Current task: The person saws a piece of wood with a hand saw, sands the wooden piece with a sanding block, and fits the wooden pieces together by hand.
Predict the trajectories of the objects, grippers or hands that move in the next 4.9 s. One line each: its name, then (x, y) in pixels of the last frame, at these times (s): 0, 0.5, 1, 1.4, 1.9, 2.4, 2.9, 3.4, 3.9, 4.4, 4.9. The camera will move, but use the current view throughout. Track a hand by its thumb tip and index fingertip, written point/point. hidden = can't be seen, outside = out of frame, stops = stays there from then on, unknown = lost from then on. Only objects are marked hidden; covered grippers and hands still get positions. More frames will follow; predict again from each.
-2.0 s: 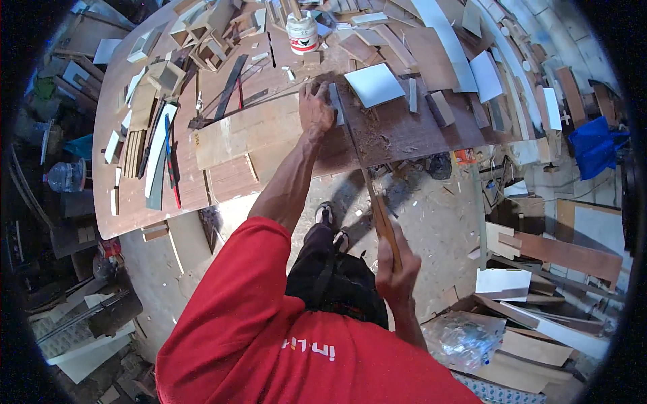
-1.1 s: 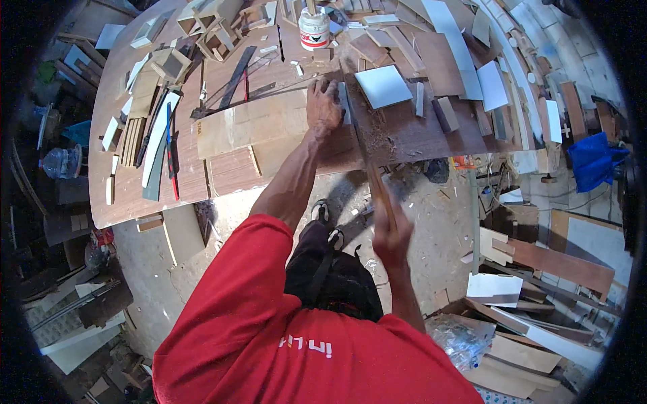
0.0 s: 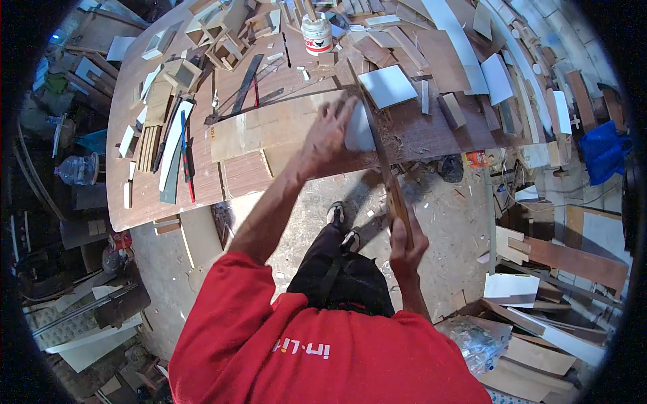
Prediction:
hand saw with wooden handle: (382, 157) (371, 164) (372, 155) (374, 156) (379, 160) (376, 152) (376, 162) (380, 183) (378, 187) (377, 160) (372, 144)
small white-faced wood piece: (358, 129) (347, 138) (349, 125) (354, 123) stops
left hand: (356, 155)/(352, 100) (352, 164)/(340, 114) (351, 125)/(340, 102) (346, 122)/(343, 102) (351, 124)/(346, 102) stops
right hand: (401, 223)/(403, 205) (390, 225)/(395, 206) (387, 206)/(393, 188) (389, 209)/(392, 192) (396, 213)/(397, 196) (395, 205)/(394, 193) (397, 220)/(396, 206) (401, 242)/(398, 225) (398, 240)/(398, 222) (392, 211)/(391, 197) (389, 201)/(387, 191)

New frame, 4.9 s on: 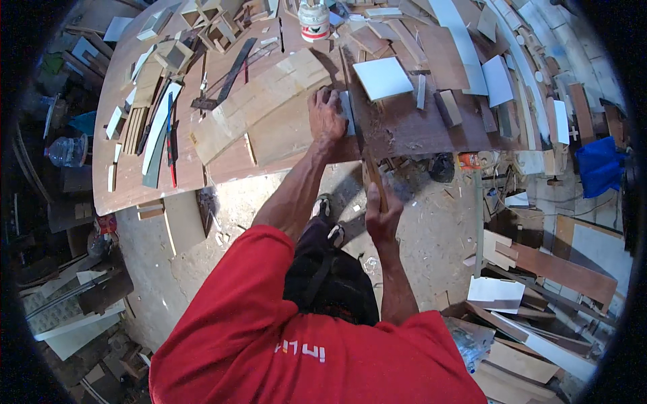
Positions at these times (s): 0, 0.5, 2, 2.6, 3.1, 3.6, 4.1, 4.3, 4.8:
hand saw with wooden handle: (361, 136) (360, 154) (365, 142) (359, 175) (361, 166) (366, 184) (363, 165) (367, 166) (363, 146)
small white-faced wood piece: (345, 113) (341, 113) (347, 114) (330, 110) (334, 112) (341, 113) stops
right hand: (376, 196)/(374, 186) (377, 220)/(378, 205) (377, 215)/(381, 199) (368, 238)/(376, 219) (367, 221)/(376, 201) (375, 254)/(382, 233) (378, 230)/(383, 210) (378, 223)/(383, 205) (378, 209)/(376, 199)

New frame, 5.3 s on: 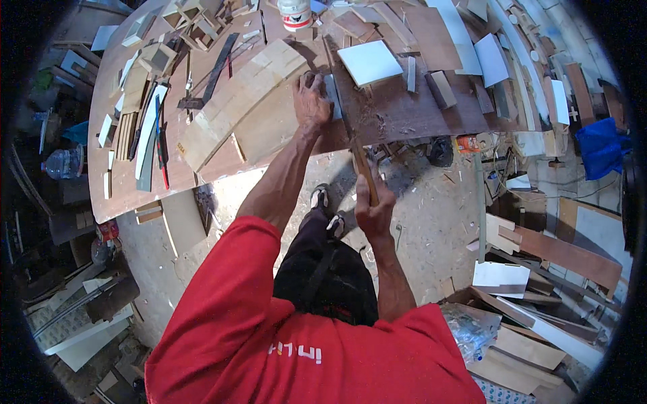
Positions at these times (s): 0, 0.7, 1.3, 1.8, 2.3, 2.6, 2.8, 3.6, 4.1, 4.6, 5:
hand saw with wooden handle: (350, 126) (355, 174) (348, 125) (347, 139) (353, 171) (347, 122) (357, 184) (355, 181) (353, 178) (351, 144) (350, 175)
right hand: (367, 184)/(367, 173) (373, 227)/(374, 212) (365, 183)/(363, 173) (358, 199)/(361, 184) (368, 231)/(371, 213) (365, 191)/(363, 181) (374, 242)/(377, 223) (369, 235)/(375, 216) (368, 231)/(373, 212) (364, 205)/(364, 193) (366, 228)/(369, 214)

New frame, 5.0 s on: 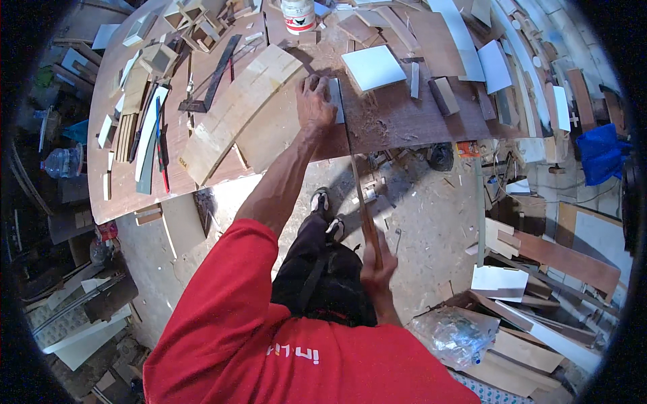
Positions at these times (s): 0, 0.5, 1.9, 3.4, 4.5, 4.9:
hand saw with wooden handle: (358, 182) (370, 130) (397, 33) (401, 60) stops
small white-faced wood piece: (334, 101) (335, 100) (302, 66) (314, 58) (312, 80) (309, 81)
left hand: (330, 97)/(333, 77) (336, 98)/(329, 76) (320, 92)/(295, 51) (297, 46)/(325, 53) (295, 81)/(302, 80) (299, 82)/(301, 80)
right hand: (372, 235)/(374, 221) (385, 197)/(385, 182) (384, 64)/(390, 58) (314, 77)/(325, 50) (338, 72)/(340, 64) (336, 74)/(340, 63)

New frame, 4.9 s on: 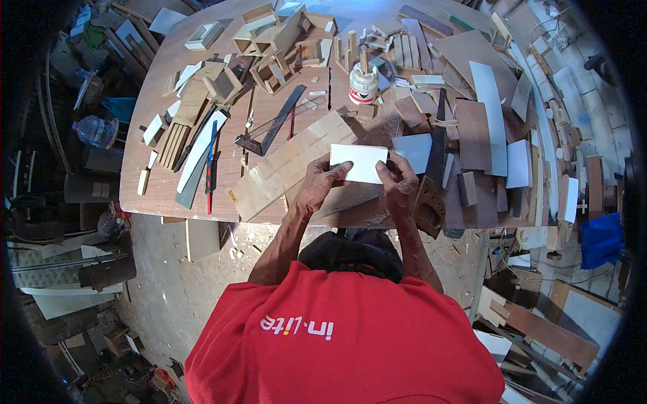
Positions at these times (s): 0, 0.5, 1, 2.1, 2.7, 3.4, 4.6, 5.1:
hand saw with wooden handle: (437, 158) (437, 158) (437, 158) (456, 145) (463, 136) (466, 140) (465, 140) (475, 142)
small white-faced wood piece: (358, 164) (352, 170) (342, 174) (353, 182) stops
white square panel: (411, 153) (411, 153) (411, 153) (411, 153) (416, 154) (396, 148) stops
left hand: (350, 164)/(350, 158) (343, 170)/(344, 163) (332, 182)/(332, 168) (346, 182)/(347, 175) (343, 182)/(348, 175) (345, 183)/(347, 176) (344, 182)/(348, 173) (344, 182)/(349, 170)
right hand: (381, 164)/(386, 151) (374, 174)/(377, 157) (378, 176)/(380, 174) (452, 205)/(455, 193) (427, 176)/(438, 165) (440, 164)/(446, 148) (452, 181)/(471, 162) (474, 183)/(490, 169)

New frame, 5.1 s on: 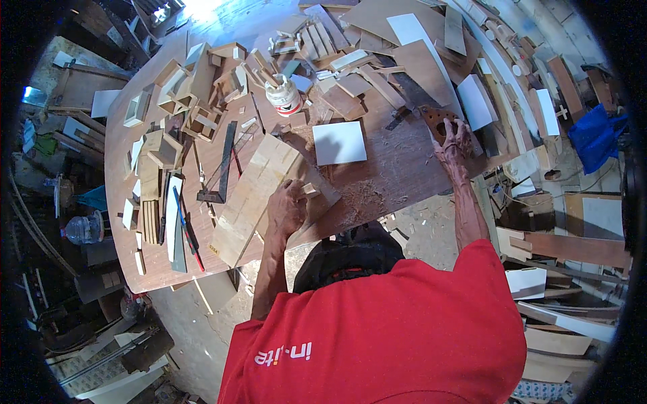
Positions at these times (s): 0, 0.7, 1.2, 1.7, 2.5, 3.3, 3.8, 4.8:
small white-faced wood piece: (309, 191) (310, 192) (309, 192) (313, 188) (307, 185) (285, 242) (291, 235) (314, 204)
small dark flat blade: (396, 119) (405, 147) (425, 183) (438, 190) (448, 183) (335, 189) (340, 190) (333, 202)
left hand: (302, 198)/(302, 185) (304, 198)/(304, 188) (302, 199)/(302, 186) (306, 196)/(306, 181) (303, 192)/(300, 186) (282, 244)/(277, 237) (286, 237)/(282, 232) (312, 211)/(310, 203)
right hand: (438, 140)/(448, 119) (400, 170)/(402, 155) (426, 186)/(441, 193) (432, 193)/(437, 193) (439, 191)/(439, 194) (344, 194)/(349, 189) (349, 193)/(349, 199) (345, 210)/(346, 204)

